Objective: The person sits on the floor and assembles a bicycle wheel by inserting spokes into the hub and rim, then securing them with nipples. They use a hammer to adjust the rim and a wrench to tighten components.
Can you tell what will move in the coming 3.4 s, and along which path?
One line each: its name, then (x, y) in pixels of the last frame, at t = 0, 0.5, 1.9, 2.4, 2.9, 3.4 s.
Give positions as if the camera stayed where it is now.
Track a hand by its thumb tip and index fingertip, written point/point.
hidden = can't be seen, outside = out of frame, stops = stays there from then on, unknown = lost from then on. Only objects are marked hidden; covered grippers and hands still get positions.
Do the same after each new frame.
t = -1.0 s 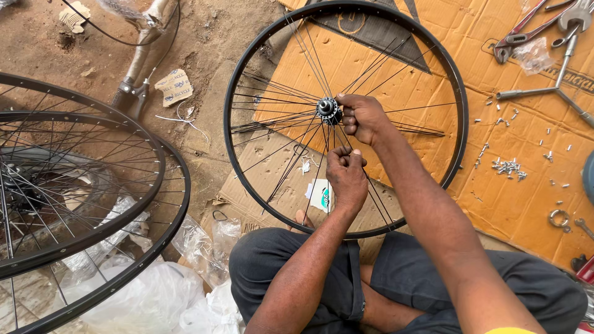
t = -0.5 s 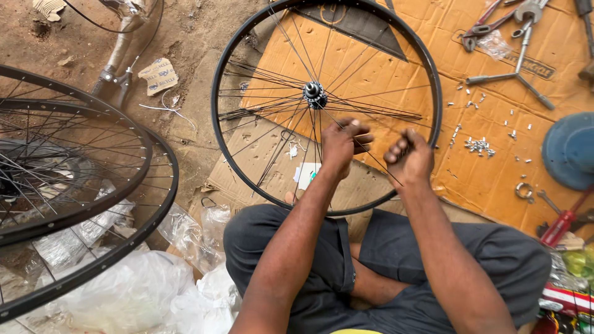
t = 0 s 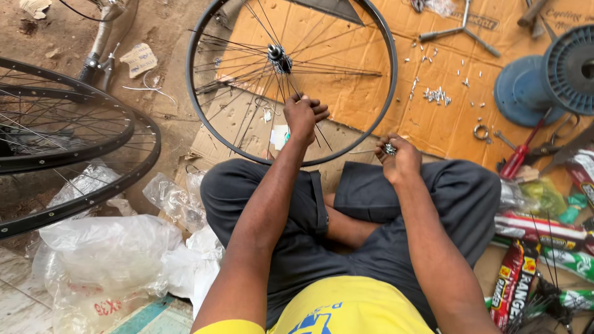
handful of silver spoke nipples: (390, 148) (373, 147) (351, 171) stops
left hand: (308, 97)/(308, 94) (327, 116)/(328, 115) (342, 131)/(337, 134) (343, 134)/(341, 141) (347, 133)/(346, 144) (348, 134)/(346, 145)
right hand: (393, 138)/(389, 133) (378, 138)/(375, 133) (348, 157)/(350, 155) (353, 150)/(351, 150) stops

